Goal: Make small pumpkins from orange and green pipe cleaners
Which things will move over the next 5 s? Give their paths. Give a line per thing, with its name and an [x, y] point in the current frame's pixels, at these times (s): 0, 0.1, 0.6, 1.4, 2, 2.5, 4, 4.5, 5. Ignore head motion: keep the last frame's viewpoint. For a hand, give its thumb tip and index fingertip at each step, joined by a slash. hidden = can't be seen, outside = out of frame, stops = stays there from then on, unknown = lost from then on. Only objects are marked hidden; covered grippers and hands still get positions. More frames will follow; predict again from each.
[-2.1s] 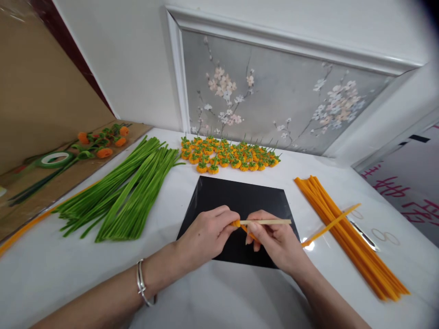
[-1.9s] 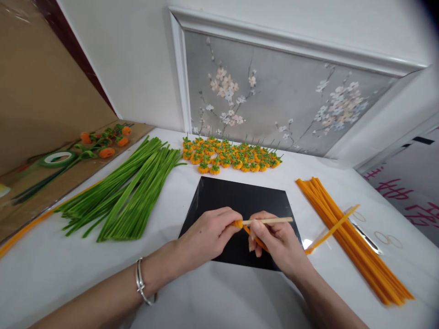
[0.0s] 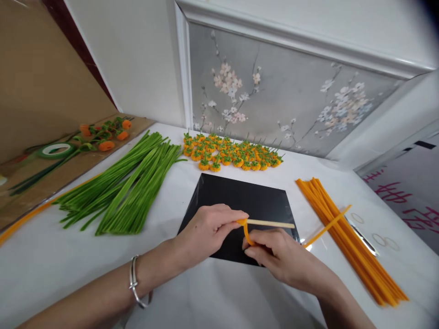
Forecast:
thin wooden stick: [264, 223] [259, 220] [256, 233] [261, 218] [254, 216] [249, 217] [244, 226] [260, 241] [260, 243]
orange pipe cleaner: [251, 242] [255, 247] [253, 228] [255, 225] [249, 224] [243, 229] [245, 231] [251, 234] [250, 239]
left hand: [237, 221]/[251, 218] [236, 219]/[249, 216] [238, 225]/[248, 233] [236, 221]/[251, 218] [237, 221]/[241, 222] [232, 220]/[241, 222] [233, 221]/[242, 225] [238, 236]/[248, 240] [248, 244]/[249, 240]
right hand: [250, 247]/[254, 260] [250, 252]/[253, 264] [261, 227]/[252, 227] [255, 228]/[248, 226] [251, 221]/[247, 225] [254, 228]/[244, 230] [251, 231]/[245, 236] [255, 226]/[255, 237] [258, 231]/[260, 246]

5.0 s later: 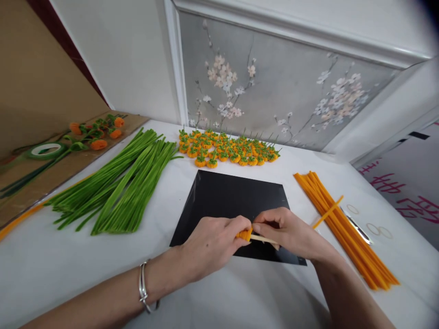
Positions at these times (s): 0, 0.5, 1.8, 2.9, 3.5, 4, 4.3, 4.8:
thin wooden stick: [257, 238] [253, 217] [262, 239] [254, 230] [256, 223] [247, 212] [244, 223] [257, 237]
orange pipe cleaner: [247, 234] [245, 230] [246, 231] [247, 225] [243, 223] [243, 222] [241, 223] [251, 229]
left hand: [245, 238]/[245, 235] [239, 222]/[247, 221] [245, 234]/[249, 227] [243, 229]/[243, 229] [240, 223]/[249, 217] [235, 215]/[241, 207] [242, 226]/[242, 218] [247, 235]/[244, 234]
right hand: [254, 226]/[256, 240] [246, 241]/[250, 254] [253, 223]/[253, 232] [252, 214]/[250, 221] [249, 223]/[253, 241] [253, 226]/[249, 236] [253, 221]/[248, 227] [254, 216]/[251, 219]

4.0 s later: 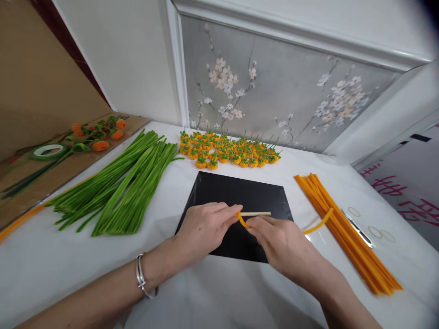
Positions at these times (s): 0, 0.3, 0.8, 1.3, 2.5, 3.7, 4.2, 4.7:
thin wooden stick: [248, 214] [245, 225] [259, 240] [251, 216] [245, 218] [248, 225] [250, 234] [258, 244]
orange pipe cleaner: [244, 224] [242, 226] [252, 231] [244, 224] [239, 220] [237, 233] [240, 228] [246, 237]
left hand: [236, 217]/[242, 208] [242, 228]/[243, 220] [248, 238]/[245, 237] [238, 221]/[247, 211] [236, 228]/[244, 213] [233, 226]/[237, 235] [233, 231]/[231, 236] [233, 237]/[241, 235]
right hand: [255, 228]/[250, 238] [254, 223]/[249, 229] [255, 218]/[252, 221] [247, 224]/[255, 241] [256, 224]/[247, 229] [250, 229]/[241, 238] [249, 219]/[244, 223] [249, 234]/[248, 241]

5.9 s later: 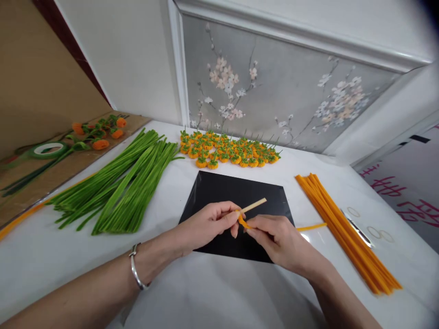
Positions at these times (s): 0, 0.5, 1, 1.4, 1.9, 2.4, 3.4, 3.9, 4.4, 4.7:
thin wooden stick: [247, 208] [246, 222] [251, 231] [252, 231] [260, 238] [258, 234] [253, 220] [244, 222] [254, 240] [255, 230]
orange pipe cleaner: [243, 222] [243, 225] [243, 230] [242, 230] [248, 238] [248, 234] [244, 221] [240, 226] [247, 233] [246, 226]
left hand: [242, 213]/[245, 222] [240, 224]/[237, 240] [237, 230]/[236, 240] [241, 233]/[238, 239] [247, 239]/[253, 232] [248, 238]/[250, 234] [241, 224]/[246, 224] [233, 222]/[235, 224] [243, 237]/[240, 239] [245, 230]/[244, 231]
right hand: [251, 230]/[246, 240] [255, 220]/[248, 224] [253, 219]/[249, 227] [251, 222]/[252, 233] [251, 231]/[254, 241] [251, 233]/[255, 244] [250, 234]/[254, 249] [253, 231]/[254, 242] [251, 214]/[255, 225] [251, 217]/[268, 235]

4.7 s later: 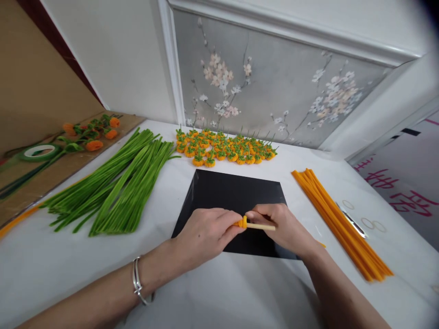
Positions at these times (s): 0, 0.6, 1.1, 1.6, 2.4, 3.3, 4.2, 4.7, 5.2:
thin wooden stick: [252, 226] [248, 211] [247, 216] [249, 216] [245, 214] [253, 230] [243, 215] [251, 227] [247, 215]
orange pipe cleaner: [244, 222] [241, 216] [242, 218] [243, 219] [239, 218] [244, 226] [239, 220] [242, 224] [238, 215]
left hand: [242, 226]/[241, 227] [236, 218]/[244, 214] [238, 219]/[242, 221] [241, 223]/[248, 211] [234, 216]/[242, 201] [242, 229]/[245, 216] [231, 214]/[239, 212] [241, 227]/[242, 211] [236, 216]/[240, 206]
right hand: [248, 214]/[265, 230] [248, 223]/[265, 240] [246, 225]/[257, 242] [248, 226]/[258, 242] [250, 234]/[258, 247] [249, 214]/[259, 231] [252, 224]/[249, 233] [250, 212]/[251, 217] [245, 225]/[253, 239]

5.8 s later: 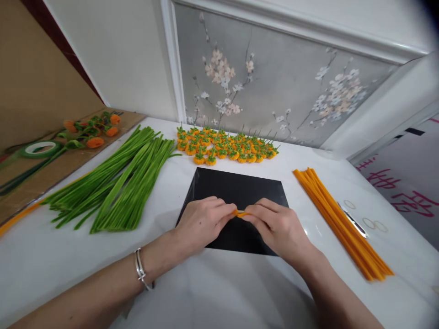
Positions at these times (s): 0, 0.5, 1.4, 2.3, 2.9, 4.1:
thin wooden stick: [241, 212] [249, 221] [242, 208] [244, 211] [245, 211] [242, 206]
left hand: [232, 212]/[235, 213] [237, 220]/[240, 222] [234, 213]/[239, 220] [237, 216]/[243, 224] [236, 215]/[244, 218] [231, 210]/[239, 210]
right hand: [249, 214]/[243, 215] [251, 209]/[248, 213] [244, 216]/[247, 199] [247, 218]/[246, 210] [246, 214]/[249, 212] [249, 213]/[247, 202]

